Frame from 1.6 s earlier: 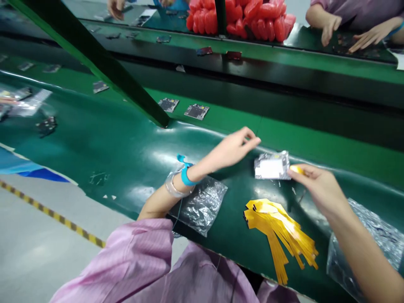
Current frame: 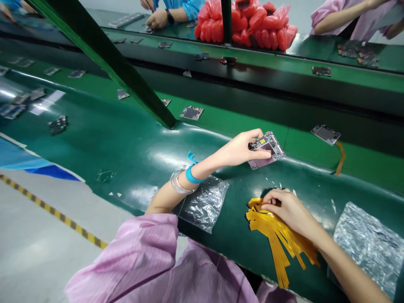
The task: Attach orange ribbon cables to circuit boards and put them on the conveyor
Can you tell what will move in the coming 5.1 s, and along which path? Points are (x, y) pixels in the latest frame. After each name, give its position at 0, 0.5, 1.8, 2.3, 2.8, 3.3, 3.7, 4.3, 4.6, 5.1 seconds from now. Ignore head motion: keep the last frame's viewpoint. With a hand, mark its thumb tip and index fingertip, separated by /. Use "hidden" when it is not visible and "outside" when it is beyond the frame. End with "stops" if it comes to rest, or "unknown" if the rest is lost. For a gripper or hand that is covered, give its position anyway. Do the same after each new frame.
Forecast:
circuit board: (266, 150) (279, 188) (268, 203) (266, 208) (261, 202) (294, 124) stops
circuit board: (192, 113) (192, 113) (192, 113) (192, 113) (192, 113) (236, 125) (244, 118) (276, 169) (273, 167) (281, 192)
orange ribbon cable: (271, 206) (317, 193) (305, 222) (308, 232) (288, 209) (310, 147) stops
orange ribbon cable: hidden hidden hidden hidden hidden hidden (262, 206) (284, 194) (288, 192) (316, 198)
left hand: (273, 156)/(262, 148) (286, 198)/(271, 188) (295, 221)/(275, 210) (289, 221)/(273, 213) (290, 213)/(265, 207) (235, 131)/(239, 115) (244, 123)/(239, 123) (282, 174)/(273, 171) (280, 169)/(272, 166) (290, 199)/(281, 196)
right hand: (262, 204)/(264, 208) (296, 191)/(298, 191) (297, 211)/(305, 228) (293, 217)/(298, 235) (282, 216)/(278, 213) (306, 132)/(313, 130) (260, 209)/(260, 210) (287, 188)/(283, 189) (293, 187)/(290, 185) (299, 195)/(301, 195)

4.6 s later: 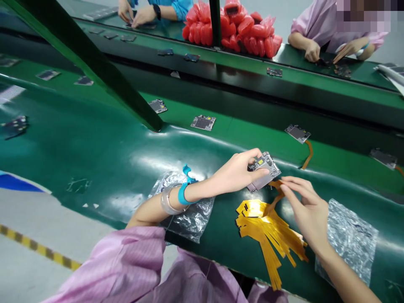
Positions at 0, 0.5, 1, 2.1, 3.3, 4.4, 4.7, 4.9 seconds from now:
circuit board: (264, 170) (272, 194) (269, 192) (259, 206) (318, 140) stops
circuit board: (158, 106) (158, 106) (158, 106) (158, 106) (204, 120) (247, 157) (250, 164) (249, 165)
orange ribbon cable: (278, 194) (304, 198) (304, 198) (290, 222) (313, 153) (335, 163) stops
orange ribbon cable: hidden hidden hidden (272, 184) (272, 184) (275, 187) (276, 186) (279, 176)
left hand: (270, 171)/(262, 169) (281, 200)/(272, 197) (284, 191)/(273, 187) (276, 216)/(259, 203) (207, 122)/(206, 113) (252, 161)/(244, 147) (255, 166)/(249, 153) (256, 166)/(249, 154)
right hand: (283, 188)/(279, 185) (288, 195)/(290, 195) (289, 207)/(293, 185) (284, 216)/(284, 229) (309, 152)/(309, 147) (271, 179)/(270, 173) (272, 175)/(275, 162) (274, 160)/(281, 155)

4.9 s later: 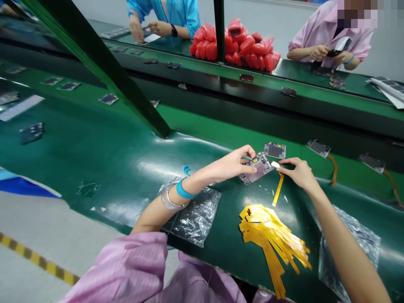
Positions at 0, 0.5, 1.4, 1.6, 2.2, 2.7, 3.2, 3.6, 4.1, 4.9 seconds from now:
circuit board: (256, 168) (260, 179) (256, 197) (259, 201) (258, 202) (258, 202) (255, 198) (262, 160) (289, 139) (289, 139)
circuit board: (155, 104) (155, 104) (155, 104) (155, 104) (155, 104) (155, 104) (155, 104) (155, 104) (190, 116) (218, 118)
orange ribbon cable: (280, 182) (292, 192) (294, 224) (292, 223) (288, 223) (287, 222) (280, 207) (285, 173) (305, 160) (305, 160)
left hand: (259, 171)/(252, 160) (271, 189)/(268, 178) (284, 209)/(272, 200) (279, 217)/(273, 209) (277, 219)/(272, 211) (276, 219)/(272, 212) (279, 209)/(266, 207) (261, 160)/(254, 153) (210, 123)/(210, 117) (222, 122)/(217, 116)
right hand: (276, 166)/(282, 161) (276, 189)/(280, 187) (289, 207)/(293, 225) (286, 209)/(290, 227) (284, 213)/(286, 229) (281, 216)/(282, 229) (287, 203)/(275, 212) (274, 163)/(275, 165) (297, 162)/(298, 158) (257, 206)/(258, 211)

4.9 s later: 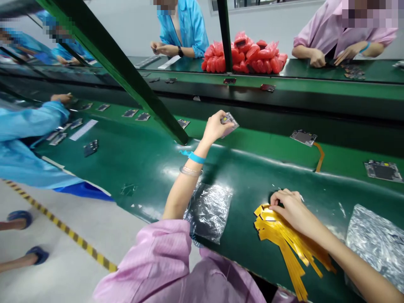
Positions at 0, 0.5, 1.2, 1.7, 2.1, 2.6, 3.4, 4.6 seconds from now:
circuit board: (383, 171) (383, 171) (383, 171) (383, 171) (383, 171) (383, 171) (383, 171) outside
circuit board: (304, 137) (304, 137) (304, 137) (304, 137) (304, 137) (304, 137) (375, 146) outside
circuit board: (229, 123) (293, 184) (288, 190) (283, 199) (279, 204) (275, 198) (322, 144) (322, 144)
orange ribbon cable: (276, 208) (325, 191) (323, 210) (327, 231) (320, 223) (303, 202) (350, 163) (350, 163)
left hand: (233, 126)/(228, 121) (297, 187)/(287, 184) (303, 191)/(286, 188) (302, 209)/(288, 200) (297, 212)/(293, 203) (299, 199)/(286, 198) (274, 160)/(270, 153) (281, 172)/(283, 169)
right hand: (272, 205)/(273, 210) (306, 186)/(310, 186) (315, 205)/(312, 196) (308, 211)/(311, 226) (303, 215)/(303, 227) (299, 202)/(291, 208) (375, 146)/(383, 145) outside

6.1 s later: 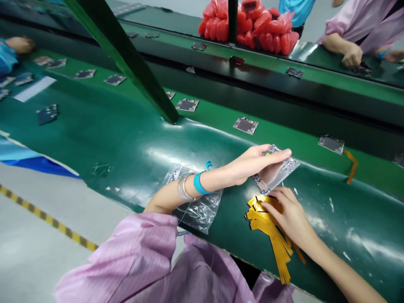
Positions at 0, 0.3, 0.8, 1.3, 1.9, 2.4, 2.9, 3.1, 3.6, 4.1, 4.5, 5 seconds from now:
circuit board: (276, 171) (276, 177) (276, 192) (277, 194) (276, 197) (300, 184) (355, 141) stops
circuit board: (246, 125) (246, 125) (246, 125) (246, 125) (246, 125) (246, 125) (290, 142) (310, 140) (320, 192) (283, 189) (265, 183) (273, 192)
orange ribbon cable: (271, 204) (275, 207) (314, 208) (315, 223) (313, 226) (333, 199) (363, 154) (374, 165) (374, 165) (374, 165) hidden hidden
orange ribbon cable: hidden hidden hidden hidden hidden hidden hidden hidden hidden hidden (268, 213) (295, 210)
left hand: (294, 153)/(279, 165) (295, 174)/(282, 174) (293, 200)/(281, 194) (289, 202)/(279, 197) (291, 206)/(268, 192) (310, 161)/(300, 158) (281, 149)/(283, 135) (296, 144)/(292, 137) (298, 191)/(291, 176) (280, 168)/(269, 172) (274, 171)/(259, 174) (277, 210)/(274, 198)
right hand: (267, 202)/(266, 197) (265, 197)/(265, 200) (305, 204)/(305, 213) (300, 209)/(300, 216) (293, 211)/(291, 218) (310, 192)/(304, 193) (345, 148)/(345, 145) (321, 157)/(321, 153) (305, 185)/(305, 184) (285, 211)/(286, 208) (254, 210)/(257, 216) (282, 210)/(284, 221)

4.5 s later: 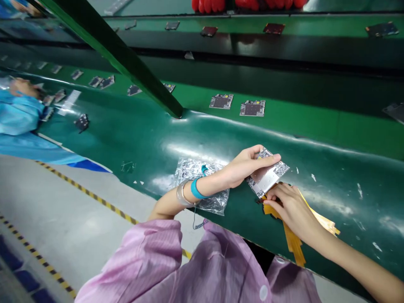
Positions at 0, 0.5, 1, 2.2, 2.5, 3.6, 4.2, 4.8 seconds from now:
circuit board: (268, 174) (273, 193) (276, 195) (386, 103) stops
circuit board: (252, 108) (252, 108) (252, 108) (294, 118) (317, 120) (256, 173) (266, 191) (269, 194)
orange ribbon cable: (278, 205) (306, 205) (318, 218) (399, 127) (399, 127) (399, 127) (399, 127) hidden
orange ribbon cable: hidden hidden hidden hidden hidden (274, 197) (308, 228) (312, 229)
left hand: (285, 158)/(268, 162) (289, 200)/(286, 187) (290, 205)/(289, 193) (294, 125)/(293, 109) (309, 119)/(305, 118) (266, 157)/(255, 163) (282, 198)/(276, 188) (284, 206)/(278, 192)
right hand: (266, 198)/(269, 204) (295, 200)/(298, 211) (294, 206)/(297, 219) (364, 121)/(363, 112) (329, 134)/(335, 127) (267, 197)/(271, 201) (294, 201)/(298, 213) (293, 206)/(296, 219)

